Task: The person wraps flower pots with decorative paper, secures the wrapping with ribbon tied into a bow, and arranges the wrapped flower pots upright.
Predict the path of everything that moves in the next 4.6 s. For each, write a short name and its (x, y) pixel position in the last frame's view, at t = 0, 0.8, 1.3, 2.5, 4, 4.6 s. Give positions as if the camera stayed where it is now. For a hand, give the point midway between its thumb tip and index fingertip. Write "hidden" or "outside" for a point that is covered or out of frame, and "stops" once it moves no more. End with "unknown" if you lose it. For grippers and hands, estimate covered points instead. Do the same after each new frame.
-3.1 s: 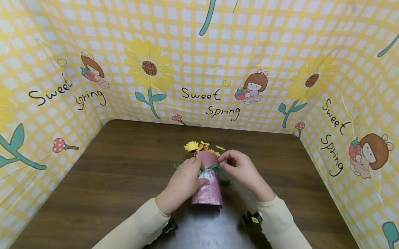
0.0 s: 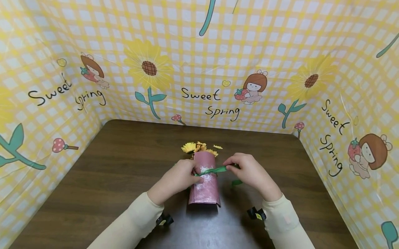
left hand: (194, 177) (189, 170) stops
right hand: (218, 167) (219, 167) (218, 172) (221, 173) (227, 174) (226, 174)

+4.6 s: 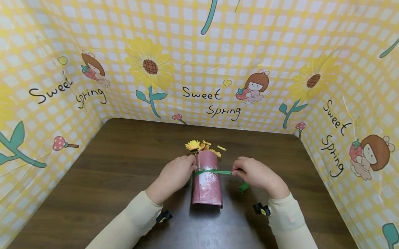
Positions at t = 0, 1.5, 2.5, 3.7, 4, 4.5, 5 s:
green ribbon: (212, 172) (212, 171) (215, 170) (209, 169) (207, 169) stops
left hand: (189, 167) (193, 168) (199, 171) (199, 167) (199, 166) (196, 160) (190, 164)
right hand: (227, 174) (231, 167) (227, 144) (207, 169) (202, 169) (204, 166) (204, 164)

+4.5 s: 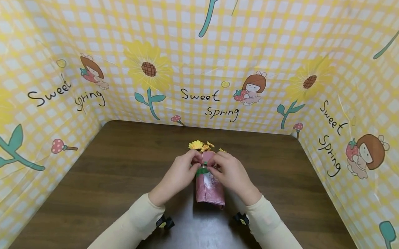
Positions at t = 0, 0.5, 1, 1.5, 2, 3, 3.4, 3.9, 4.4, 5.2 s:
green ribbon: (204, 169) (204, 169) (204, 168) (209, 169) (214, 172) (213, 169) stops
left hand: (194, 161) (189, 165) (193, 164) (200, 162) (204, 174) (202, 164) (207, 164) (208, 161) (209, 163) (207, 160)

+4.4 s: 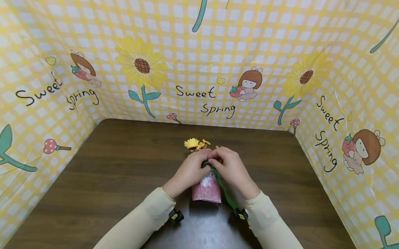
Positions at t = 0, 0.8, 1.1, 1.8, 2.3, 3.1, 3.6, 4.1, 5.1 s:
left hand: (205, 162) (203, 158) (204, 159) (204, 159) (202, 158) (199, 158) stops

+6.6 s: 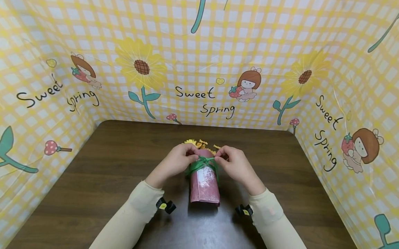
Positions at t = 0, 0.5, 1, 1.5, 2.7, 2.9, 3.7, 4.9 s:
left hand: (192, 155) (191, 156) (189, 156) (187, 156) (183, 157) (183, 157) (183, 158) (181, 160)

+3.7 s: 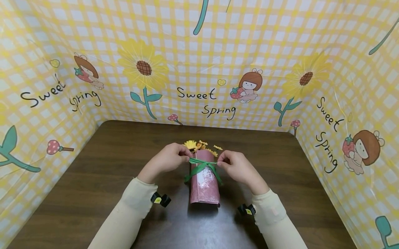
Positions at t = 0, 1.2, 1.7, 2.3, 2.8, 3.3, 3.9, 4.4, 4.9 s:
yellow flower pot wrapped in pink paper: (204, 176) (204, 176) (204, 176) (204, 176) (204, 176) (204, 176) (206, 176) (206, 175) (206, 167)
left hand: (184, 158) (183, 160) (180, 160) (183, 161) (184, 162) (185, 166) (188, 169) (189, 170) (190, 159)
right hand: (212, 163) (214, 165) (213, 165) (215, 163) (216, 160) (218, 164) (209, 171) (208, 171) (208, 161)

